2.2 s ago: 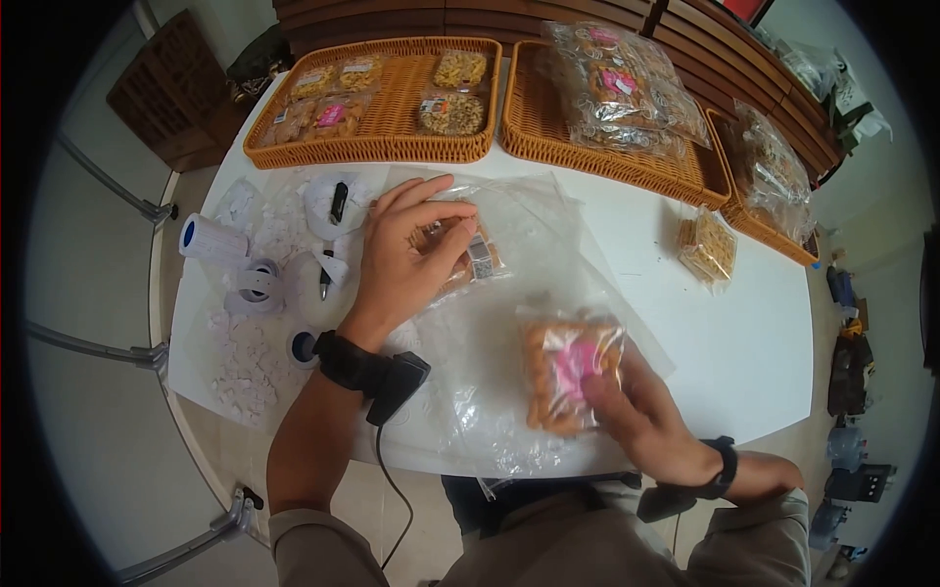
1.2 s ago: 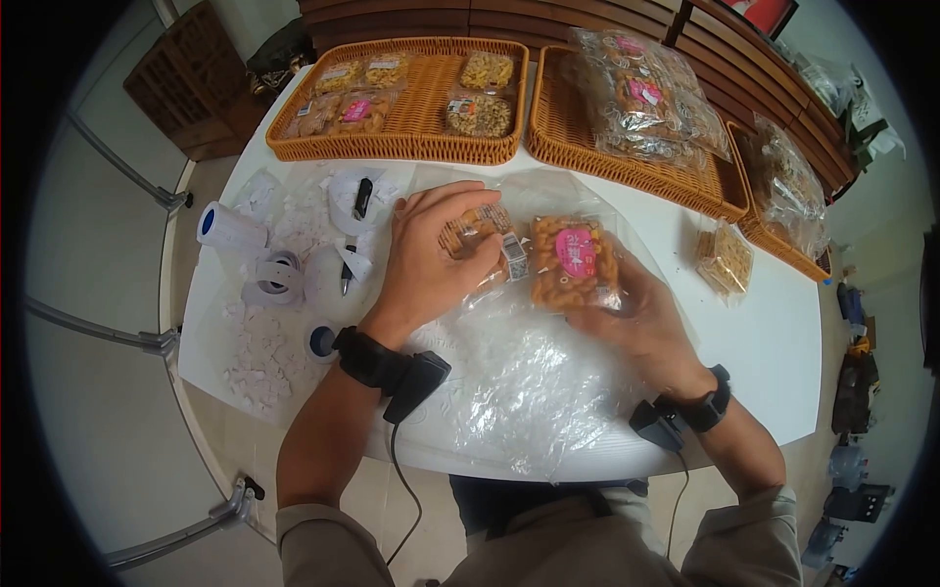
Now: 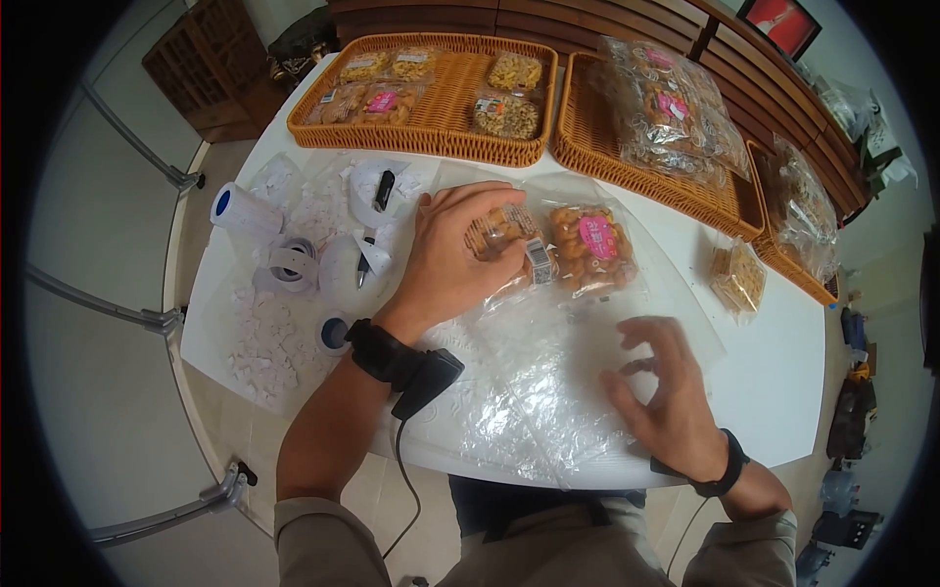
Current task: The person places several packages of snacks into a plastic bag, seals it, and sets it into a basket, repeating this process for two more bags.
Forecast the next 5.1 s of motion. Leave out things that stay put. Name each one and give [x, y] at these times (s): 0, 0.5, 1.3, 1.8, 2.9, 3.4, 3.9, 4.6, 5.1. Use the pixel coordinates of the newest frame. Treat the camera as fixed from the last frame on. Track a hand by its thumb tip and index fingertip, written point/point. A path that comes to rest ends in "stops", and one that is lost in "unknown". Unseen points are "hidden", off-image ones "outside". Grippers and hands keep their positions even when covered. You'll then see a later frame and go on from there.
pink-label snack package: [592, 247] [582, 222] [571, 210] stops
left hand: [509, 244]/[517, 197] [510, 238]/[508, 193] [491, 213]/[501, 189] [505, 228]/[510, 205] [513, 237]/[523, 200] [515, 245]/[534, 215] [529, 277]/[546, 223] [538, 295]/[561, 230] [499, 224]/[492, 182]
right hand: [612, 385]/[623, 326] [607, 327]/[625, 260] [595, 320]/[610, 232] [596, 323]/[606, 238] [593, 324]/[595, 253] [599, 316]/[605, 251] [610, 350]/[618, 262] [768, 426]/[744, 354] [634, 293]/[598, 227]

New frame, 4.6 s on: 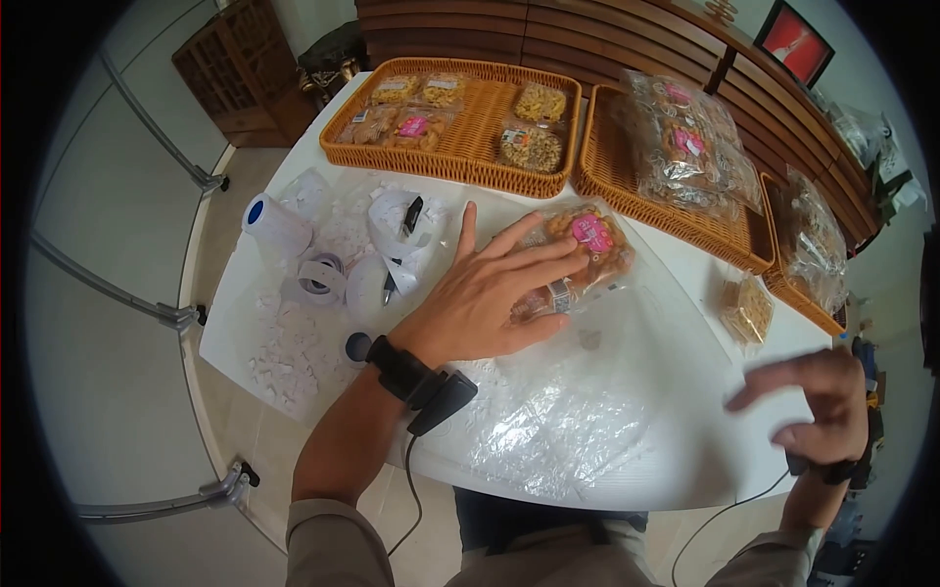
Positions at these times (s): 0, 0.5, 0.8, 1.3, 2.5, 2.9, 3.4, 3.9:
large clear plastic bag: [558, 352] [562, 348] [578, 346] [564, 353] [558, 362] [561, 358] [541, 366] [542, 366]
brown snack package with barcode: [536, 291] [523, 283] [529, 282] [525, 283] stops
pink-label snack package: [419, 129] [419, 129] [419, 129] [419, 129] [410, 127] [413, 92] [368, 117] [366, 118]
left hand: [555, 322]/[578, 262] [521, 254]/[517, 213] [529, 255]/[524, 222] [524, 252]/[515, 221] [516, 255]/[510, 227] [515, 254]/[511, 225] [510, 256]/[508, 238] [511, 255]/[502, 249]
right hand: [762, 450]/[742, 383] [644, 324]/[613, 261] [676, 304]/[660, 258] [709, 271]/[681, 227] [406, 116]/[422, 122] [420, 83]/[423, 87] [366, 110]/[372, 114] [357, 114]/[367, 117]

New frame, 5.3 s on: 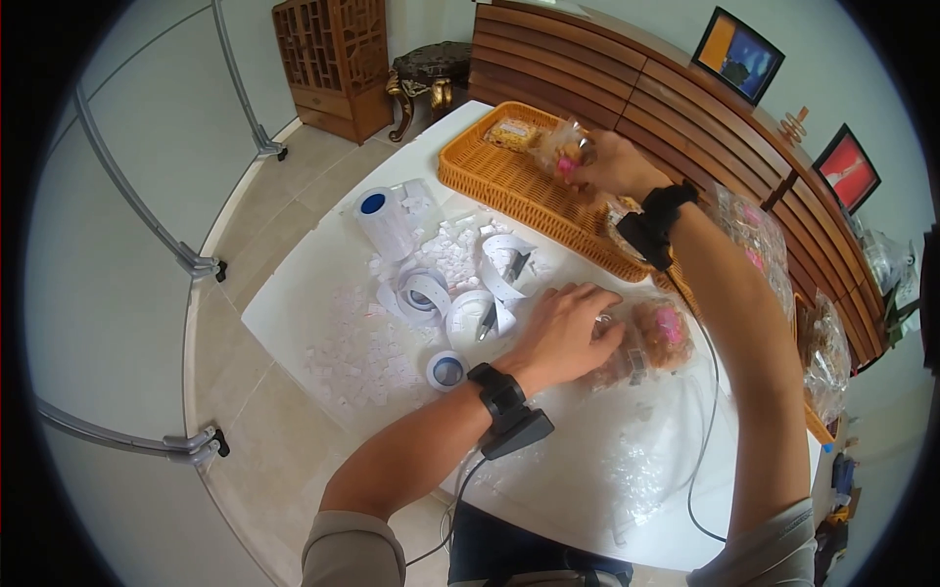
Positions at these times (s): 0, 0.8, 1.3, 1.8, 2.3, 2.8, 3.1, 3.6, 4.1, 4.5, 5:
pink-label snack package: [567, 153] [754, 509] [715, 522] [700, 506] [688, 512] [685, 526] [694, 525] [700, 520] [703, 513] [708, 510] [696, 478]
right hand: [566, 176]/[573, 163] [748, 532]/[745, 496] [713, 518]/[697, 505] [698, 508]/[691, 481] [687, 520]/[683, 473] [687, 533]/[678, 479] [693, 535]/[683, 476] [701, 527]/[696, 461] [704, 524]/[698, 457] [709, 519]/[701, 457] [696, 483]/[692, 440]

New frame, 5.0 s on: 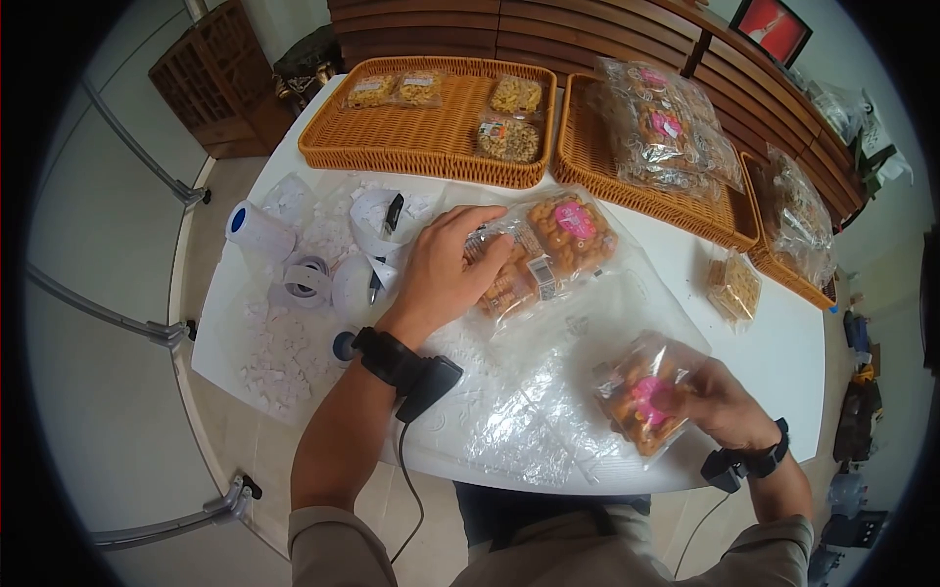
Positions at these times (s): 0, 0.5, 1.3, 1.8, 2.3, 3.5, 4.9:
pink-label snack package: [648, 396] [569, 371] [555, 366] [558, 369] stops
right hand: [655, 400]/[644, 346] [585, 360]/[566, 330] [578, 350]/[578, 328] [594, 387]/[598, 333] [637, 425]/[629, 366] outside [728, 297]/[734, 273]

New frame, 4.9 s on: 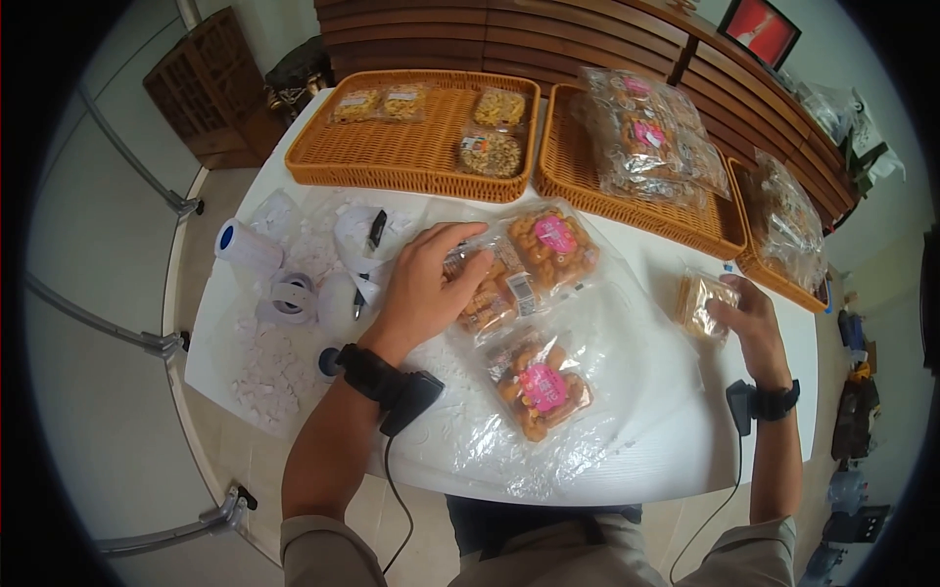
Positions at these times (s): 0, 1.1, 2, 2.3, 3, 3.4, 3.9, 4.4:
yellow square snack package: [707, 305] [740, 449] [631, 383] [608, 354] [611, 345] [606, 328] stops
right hand: [713, 306]/[720, 282] [742, 462]/[732, 407] [658, 384]/[669, 337] [641, 342]/[630, 326] [628, 374]/[638, 334] [636, 359]/[647, 315] [621, 393]/[612, 350] [626, 375]/[614, 332]

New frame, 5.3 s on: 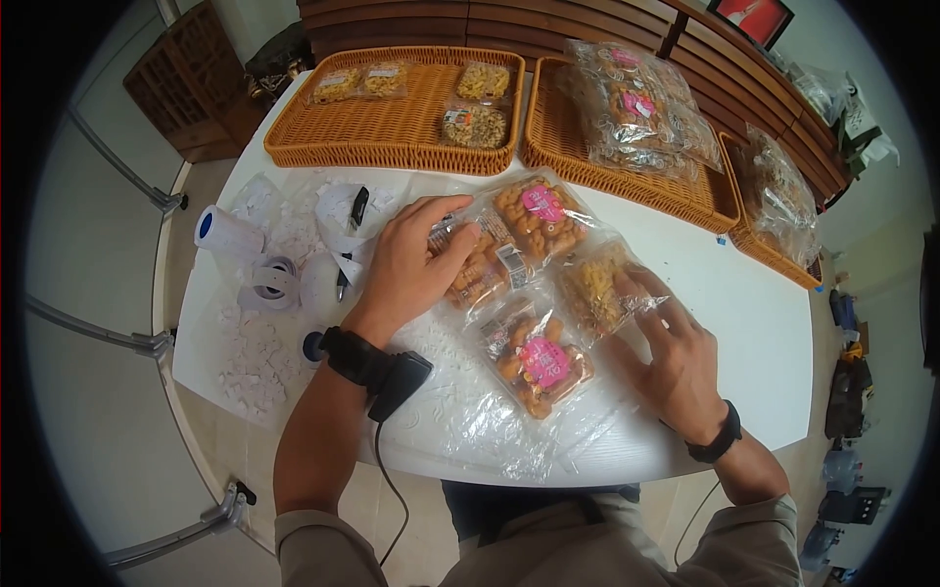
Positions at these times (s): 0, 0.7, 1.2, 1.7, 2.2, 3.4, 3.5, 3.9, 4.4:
large clear plastic bag: [543, 305] [544, 305] [543, 307] [541, 301] [552, 295] [595, 295] [598, 295] [602, 292] [584, 295]
pink-label snack package: [540, 217] [540, 217] [540, 217] [540, 217] [552, 214] [597, 213] [597, 213] [600, 215] [586, 211]
brown snack package with barcode: [480, 261] [481, 264] [480, 262] [480, 262] [474, 259] [549, 257] [549, 257] [550, 255] [536, 252]
pink-label snack package: [539, 360] [539, 360] [539, 360] [539, 360] [579, 362] [610, 361] [612, 362] [609, 357] [596, 354]
yellow square snack package: [602, 291] [601, 289] [599, 292] [606, 291] [598, 287] [632, 287] [632, 287] [633, 289] [622, 293]
left hand: [466, 227]/[463, 199] [473, 227]/[464, 201] [469, 227]/[463, 199] [484, 246]/[471, 196] [488, 250]/[471, 187] [573, 463]/[599, 427] [575, 459]/[602, 426] [527, 452]/[535, 447] [527, 422]/[517, 430]
right hand: [624, 339]/[627, 282] [654, 339]/[647, 259] [627, 369]/[603, 285] [655, 322]/[639, 290] [681, 330]/[650, 278] [689, 322]/[678, 320] [687, 320]/[679, 318] [691, 318]/[682, 319] [680, 317]/[686, 318]

